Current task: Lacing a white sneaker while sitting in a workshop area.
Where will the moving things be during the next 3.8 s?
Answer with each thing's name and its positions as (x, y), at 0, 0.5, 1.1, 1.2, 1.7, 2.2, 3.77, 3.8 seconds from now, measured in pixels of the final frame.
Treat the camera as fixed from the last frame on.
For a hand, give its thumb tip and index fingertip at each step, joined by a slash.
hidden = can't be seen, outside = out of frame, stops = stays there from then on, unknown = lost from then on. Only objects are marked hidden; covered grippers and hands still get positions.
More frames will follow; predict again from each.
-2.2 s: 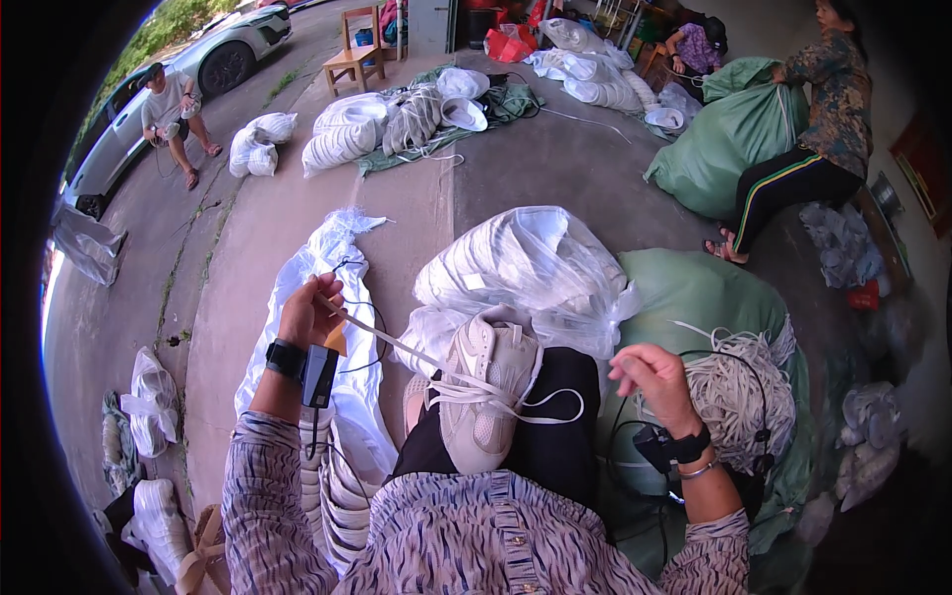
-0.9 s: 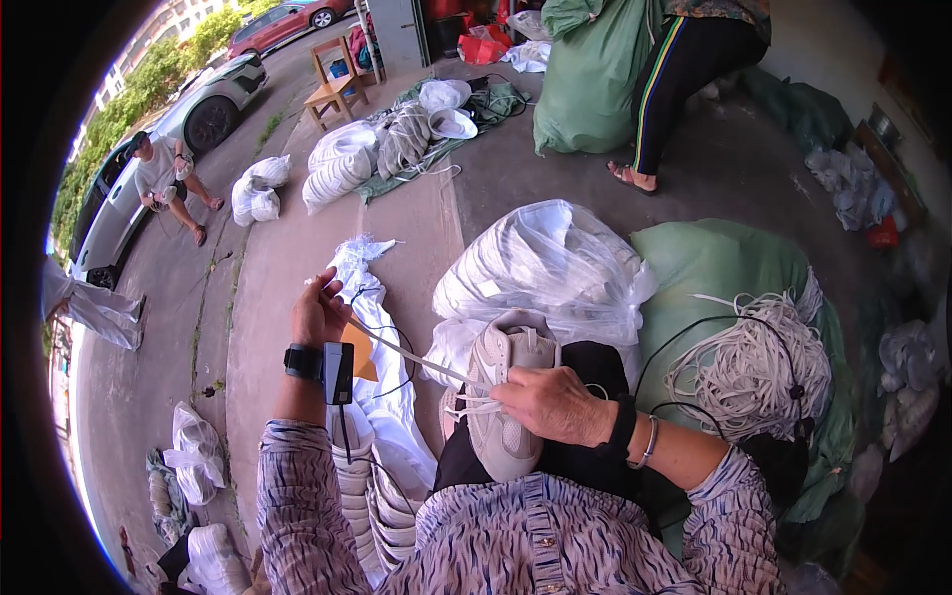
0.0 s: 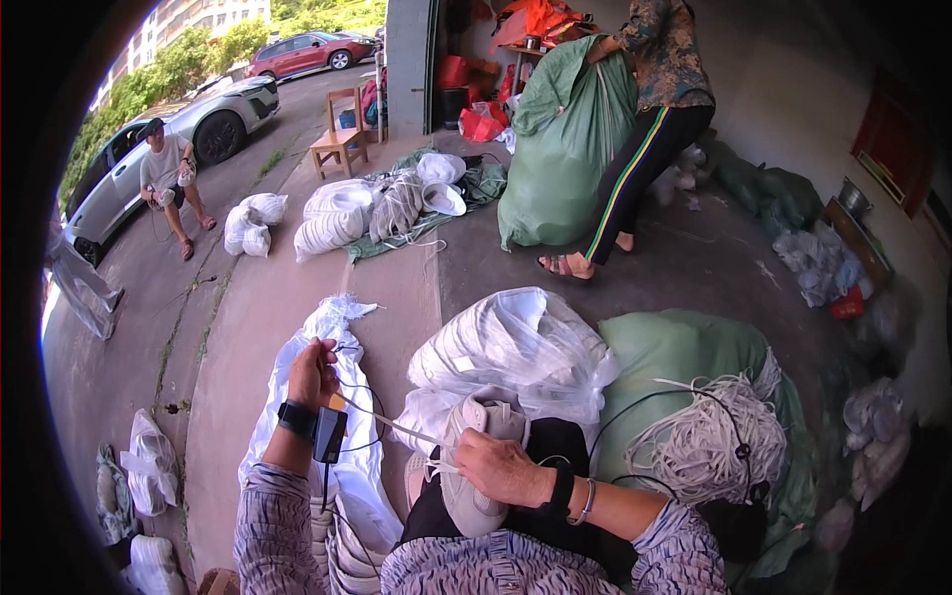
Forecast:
flat white shoelace: (445, 454) (481, 464) (482, 458) (481, 464) (503, 455) (494, 457) (497, 463) (497, 464)
left hand: (315, 336)/(333, 344) (271, 339)/(283, 337) (255, 330)/(264, 337) (372, 391)/(375, 393) (485, 472)/(481, 462) (453, 457)/(445, 453) (420, 383)/(424, 385) (398, 367)/(404, 368)
right hand: (468, 464)/(469, 461) (633, 385)/(617, 378) (732, 399)/(722, 401) (655, 411)/(646, 412) (566, 434)/(575, 443) (581, 450)/(581, 445) (540, 498)/(527, 486) (539, 494)/(526, 481)

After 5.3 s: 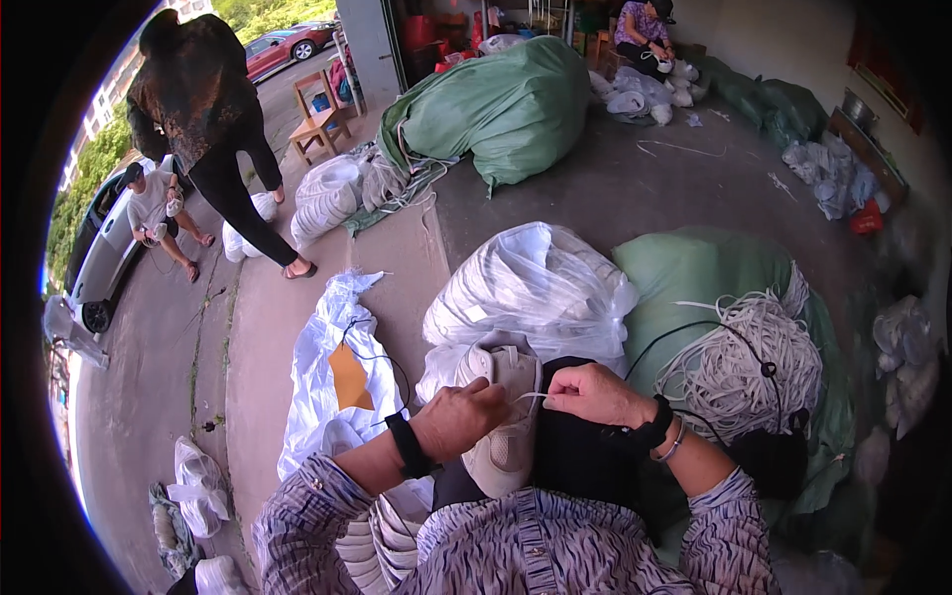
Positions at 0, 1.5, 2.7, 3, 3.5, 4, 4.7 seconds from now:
flat white shoelace: (524, 397) (533, 412) (522, 414) (530, 419) (522, 412) (514, 415) (515, 412)
left hand: (488, 426)/(501, 413) (485, 408)/(481, 402) (482, 407)/(483, 413) (487, 407)/(487, 415) (482, 402)/(470, 403) (482, 399)/(478, 405) (488, 401)/(483, 401)
right hand: (551, 403)/(555, 399) (835, 380)/(831, 371) (842, 389)/(840, 382) (850, 404)/(847, 399) (640, 399)/(633, 383) (549, 414)/(556, 418) (547, 405)/(553, 404)

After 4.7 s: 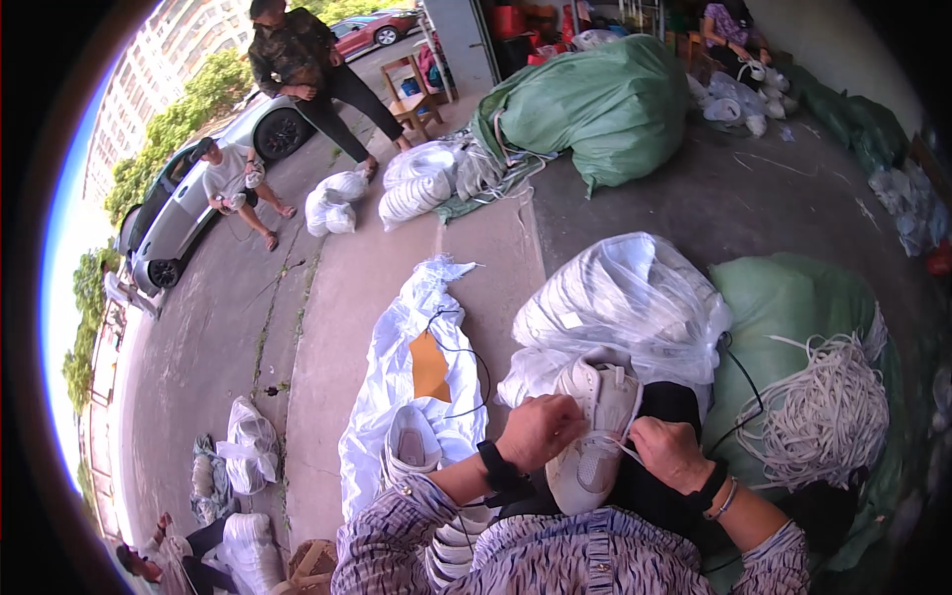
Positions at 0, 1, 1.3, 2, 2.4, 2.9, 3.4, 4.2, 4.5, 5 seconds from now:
white sneaker: (592, 434) (590, 462) (585, 442) (603, 461) (603, 461) (598, 440) (597, 440) (589, 439) stops
flat white shoelace: (601, 439) (609, 437) (602, 439) (629, 438) (601, 428) (607, 435) (605, 429) (600, 430) (602, 429) (608, 431)
left hand: (576, 425)/(571, 424) (621, 398)/(622, 394) (599, 389)/(604, 390) (630, 419)/(642, 416) (409, 346)/(414, 338) (584, 439)/(580, 428) (579, 426)/(580, 416) (546, 409)/(530, 406) (545, 375)/(549, 375) (469, 319)/(474, 314)
right hand: (634, 436)/(640, 437) (634, 432)/(629, 422) (639, 361)/(632, 359) (673, 355)/(656, 382) (862, 352)/(854, 353) (641, 408)/(644, 407) (725, 395)/(727, 396) (639, 465)/(638, 475) (642, 443)/(629, 452) (657, 456)/(651, 447)

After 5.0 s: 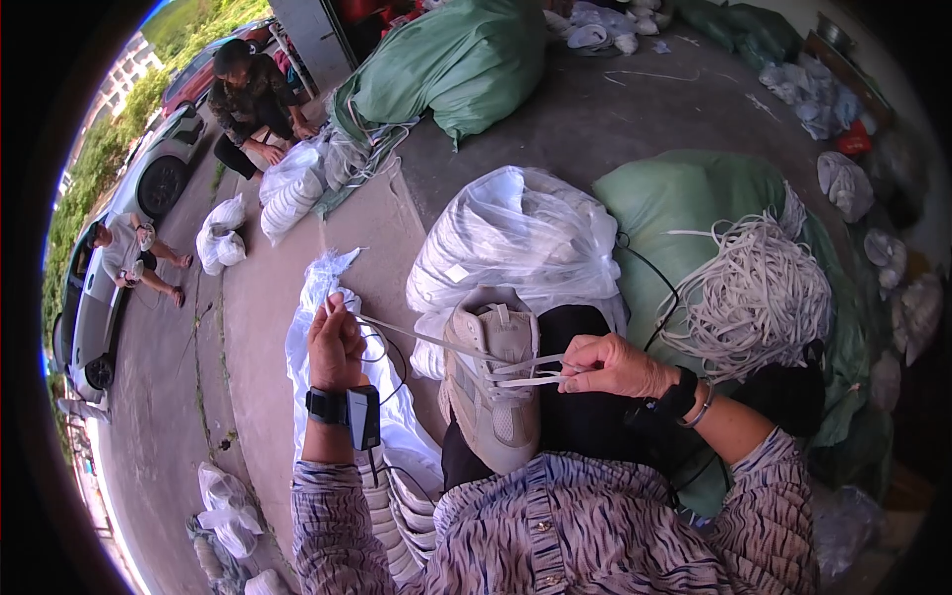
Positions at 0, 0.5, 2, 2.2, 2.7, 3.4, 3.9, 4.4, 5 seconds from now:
flat white shoelace: (507, 372) (491, 375) (500, 383) (499, 379) (494, 385) (487, 388) (506, 377) (528, 379) (541, 374)
left hand: (339, 303)/(342, 297) (252, 349)/(254, 338) (471, 377)/(473, 387) (468, 367)/(468, 374) (463, 377)/(477, 357) (477, 374)/(478, 364) (472, 351)/(479, 342) (485, 363)/(497, 348) (506, 366)/(508, 358)
right hand: (568, 384)/(559, 376) (564, 381)/(567, 382) (544, 362)/(541, 362) (543, 361)/(541, 363) (533, 366)/(532, 359) (525, 368)/(519, 359) (566, 249)/(556, 262) (547, 333)/(536, 332) (548, 327)/(542, 329)

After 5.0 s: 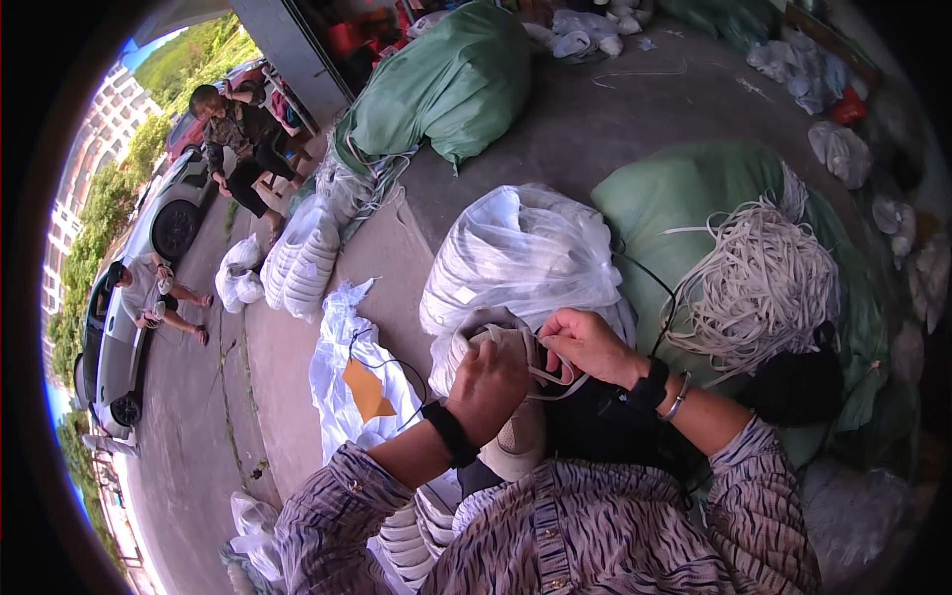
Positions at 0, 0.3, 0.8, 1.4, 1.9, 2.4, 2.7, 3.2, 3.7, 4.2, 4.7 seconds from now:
white sneaker: (506, 402) (503, 403) (501, 401) (501, 401) (486, 401) (495, 405) (510, 403) (502, 403) (506, 405) (502, 399) (499, 402)
flat white shoelace: (544, 387) (559, 374) (554, 382) (560, 379) (480, 384) (502, 390) (531, 390) (515, 397) (521, 396) (503, 392) (499, 384)
left hand: (511, 381)/(513, 373) (524, 379)/(513, 378) (521, 380)/(516, 377) (531, 366)/(531, 361) (561, 401)/(557, 389) (484, 369)/(489, 349) (509, 371)/(511, 364) (497, 377)/(495, 366) (511, 385)/(504, 372) (489, 409)/(497, 430) (263, 366)/(273, 355)
right hand: (548, 341)/(543, 343) (554, 341)/(552, 343) (539, 342)/(536, 342) (542, 347)/(539, 347) (538, 352)/(536, 353) (526, 363)/(528, 358) (530, 360)/(531, 357) (516, 364)/(522, 360) (516, 365)/(520, 371) (531, 386)/(544, 379) (661, 311)/(663, 328)

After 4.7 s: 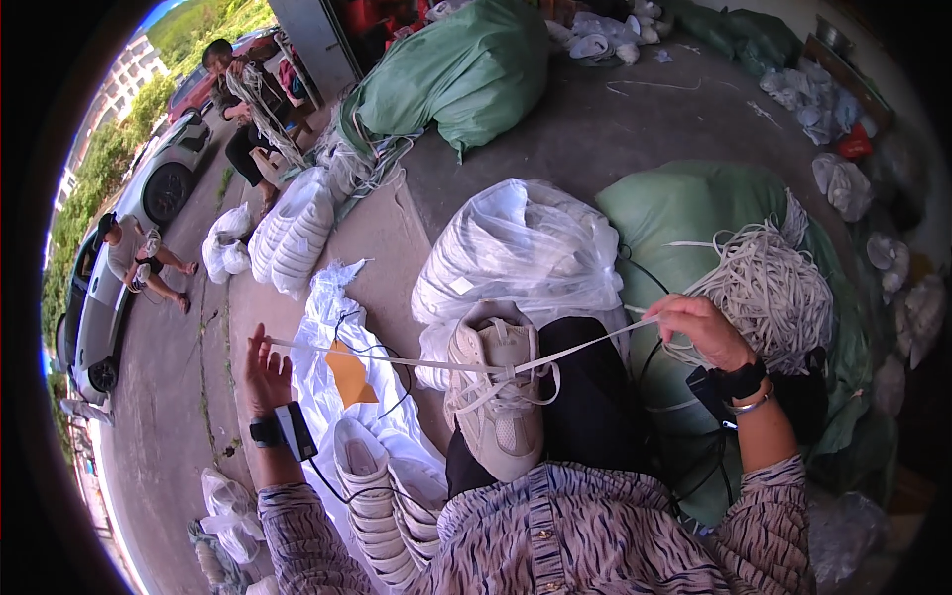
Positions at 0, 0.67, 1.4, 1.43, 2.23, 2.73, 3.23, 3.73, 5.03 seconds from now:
left hand: (249, 340)/(260, 328) (494, 395)/(481, 391) (458, 390)/(446, 388) (450, 388)/(439, 386) (435, 374)/(426, 330) (456, 386)/(456, 400) (467, 383)/(466, 393) (477, 374)/(469, 379) (489, 333)/(492, 336)
right hand: (669, 320)/(669, 336) (575, 349)/(568, 344) (610, 319)/(599, 316) (610, 319)/(598, 317) (615, 326)/(603, 309) (544, 361)/(546, 360) (546, 363)/(548, 362) (538, 362)/(543, 357) (525, 313)/(521, 318)

